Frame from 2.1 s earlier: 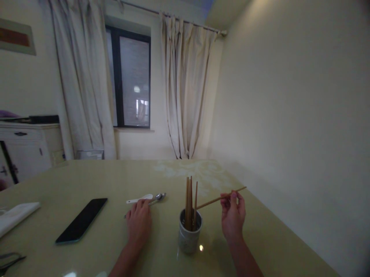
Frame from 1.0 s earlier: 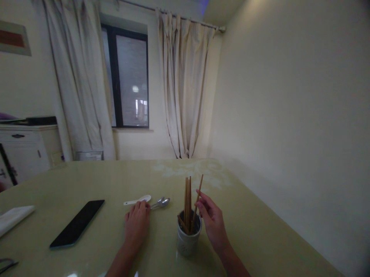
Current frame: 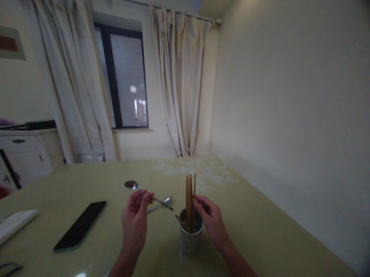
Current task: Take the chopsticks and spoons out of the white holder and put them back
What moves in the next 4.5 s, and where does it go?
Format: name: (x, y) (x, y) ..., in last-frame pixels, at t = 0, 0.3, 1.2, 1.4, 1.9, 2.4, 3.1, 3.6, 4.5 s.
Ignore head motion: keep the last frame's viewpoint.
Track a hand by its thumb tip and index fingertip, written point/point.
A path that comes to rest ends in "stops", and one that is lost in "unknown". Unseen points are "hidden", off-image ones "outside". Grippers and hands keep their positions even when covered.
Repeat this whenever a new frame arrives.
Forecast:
white ceramic spoon: (141, 200) (141, 200) (141, 200) (141, 200) (141, 200) (141, 200) (141, 200) (158, 205) hidden
small round metal spoon: (147, 195) (170, 200) (185, 202) (186, 203) (184, 201) stops
large oval metal spoon: (158, 205) (158, 205) (158, 205) (158, 205) (158, 205) (162, 206) (222, 191) (184, 213) (184, 213)
left hand: (148, 194)/(147, 193) (177, 208)/(175, 205) (184, 209)/(185, 208) (184, 210)/(185, 208) (181, 206)/(183, 205) (154, 209)/(157, 210) (143, 208)/(146, 199) (155, 205)/(158, 209) (181, 211)/(181, 213)
right hand: (195, 201)/(191, 197) (194, 202)/(190, 199) (183, 231)/(189, 193) (189, 216)/(191, 193) (191, 206)/(188, 198) (203, 195)/(192, 203) (235, 189)/(232, 189) (204, 195)/(203, 194) (186, 208)/(184, 209)

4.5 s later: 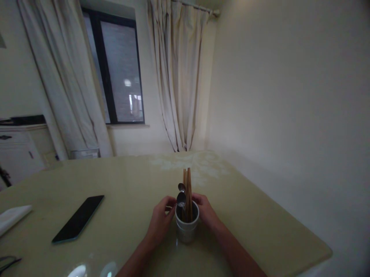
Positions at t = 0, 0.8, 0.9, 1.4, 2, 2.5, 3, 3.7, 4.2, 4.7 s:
white utensil holder: (187, 223) (189, 219) (188, 218) (189, 200) (207, 177) (208, 177) (208, 177) (208, 177) (208, 177) (204, 179)
white ceramic spoon: hidden (194, 205) (211, 170) stops
left hand: (179, 202)/(179, 204) (193, 226)/(187, 200) (191, 224)/(187, 200) (181, 217)/(178, 192) (180, 213)/(179, 195) (180, 226)/(185, 216) unknown
right hand: (184, 199)/(181, 201) (198, 196)/(197, 194) (199, 197)/(195, 194) (184, 200)/(190, 185) (203, 175)/(216, 168) (158, 227)/(158, 218) (157, 232)/(163, 219) (157, 229)/(159, 214) (204, 173)/(225, 168) (199, 180)/(206, 175)

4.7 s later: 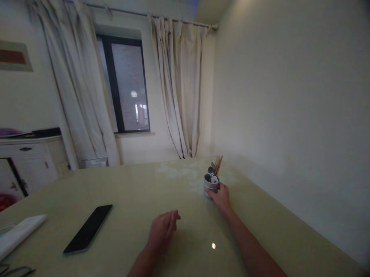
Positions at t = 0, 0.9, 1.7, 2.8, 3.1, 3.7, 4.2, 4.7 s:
white utensil holder: (211, 187) (180, 223) (186, 236) (187, 237) (187, 238) (188, 237) (189, 237) (190, 240)
bundle of wooden chopsticks: (217, 167) (217, 167) (186, 199) (189, 199) (189, 199) (205, 192) (211, 191) (193, 195)
left hand: (176, 210)/(180, 220) (188, 232)/(184, 213) (192, 257)/(193, 221) (191, 256)/(193, 223) (191, 258)/(192, 225) (193, 257)/(194, 224) (192, 273)/(197, 228) (175, 210)/(173, 200)
right hand: (207, 189)/(213, 183) (191, 196)/(186, 196) (186, 202)/(190, 208) (184, 201)/(182, 200) (182, 204)/(182, 204) (203, 182)/(202, 188) (215, 180)/(215, 187) (193, 188)/(194, 194)

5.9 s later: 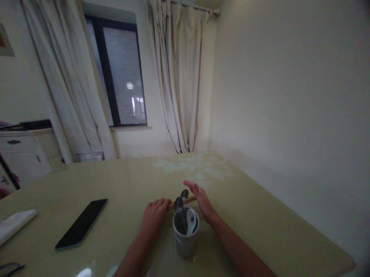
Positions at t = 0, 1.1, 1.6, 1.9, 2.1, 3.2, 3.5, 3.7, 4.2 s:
small round metal spoon: (184, 199) (185, 202) (188, 198) (202, 191) (209, 189) (175, 200) (149, 193) stops
large oval metal spoon: (180, 210) (180, 210) (180, 210) (180, 210) (180, 210) (180, 210) (180, 210) (183, 210) (194, 184)
bundle of wooden chopsticks: (175, 204) (148, 207) stops
left hand: (164, 209)/(171, 204) (155, 205)/(152, 197) unknown
right hand: (197, 182)/(185, 181) (184, 195)/(182, 197) (186, 192)/(184, 193) (214, 174)/(213, 174) (216, 173)/(216, 178) (183, 190)/(185, 189) (192, 187)/(182, 194) (182, 201)/(181, 202) (202, 178)/(204, 178)

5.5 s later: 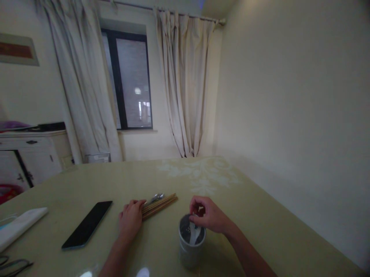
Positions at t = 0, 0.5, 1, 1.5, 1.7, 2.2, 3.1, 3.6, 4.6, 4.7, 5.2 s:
white ceramic spoon: (195, 230) (193, 221) (179, 199) (138, 203) stops
reddish wooden chopstick: hidden hidden hidden hidden hidden hidden (200, 187) (201, 206) (191, 212) stops
light wooden chopstick: hidden hidden hidden hidden hidden hidden hidden hidden (183, 206) (186, 203) (217, 188)
left hand: (140, 203)/(145, 202) (182, 212)/(190, 212) (171, 200)/(172, 199) (129, 202)/(132, 202) (131, 200)/(131, 201) (157, 210)/(159, 213) (164, 203)/(167, 204) (157, 209)/(159, 210) (180, 212)/(184, 209) (181, 212)/(185, 209) (155, 210)/(157, 211)
right hand: (191, 221)/(192, 215) (190, 203)/(191, 206) (191, 192)/(189, 196) (192, 193)/(191, 200) (200, 187)/(196, 197) (201, 188)/(207, 201) (207, 184)/(205, 184) (201, 193)/(198, 193) (184, 204)/(184, 206) (186, 201)/(185, 203) (222, 179)/(220, 180)

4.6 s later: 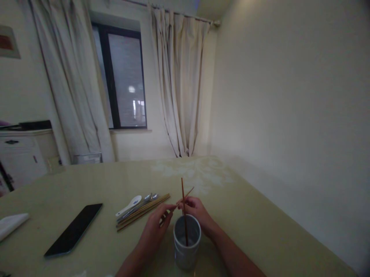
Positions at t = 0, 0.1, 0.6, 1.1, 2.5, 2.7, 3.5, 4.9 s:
white utensil holder: (187, 242) (187, 242) (187, 242) (187, 242) (181, 232) (182, 229) stops
reddish wooden chopstick: (184, 212) (184, 212) (184, 212) (184, 212) (184, 212) (184, 212) (182, 203) (182, 203)
light wooden chopstick: (177, 205) (179, 203) (210, 187) (213, 191) (183, 200) (183, 202) stops
left hand: (173, 212)/(177, 209) (174, 212)/(178, 208) (149, 211)/(151, 211) (140, 196)/(148, 197) (189, 253)/(184, 209) (187, 243)/(180, 205) (187, 243)/(183, 205) (187, 243)/(183, 206)
right hand: (178, 204)/(177, 206) (179, 201)/(178, 203) (215, 178)/(214, 178) (217, 182)/(215, 185) (182, 199)/(183, 206) (183, 198)/(184, 206) (185, 196)/(187, 208) (187, 194)/(189, 207)

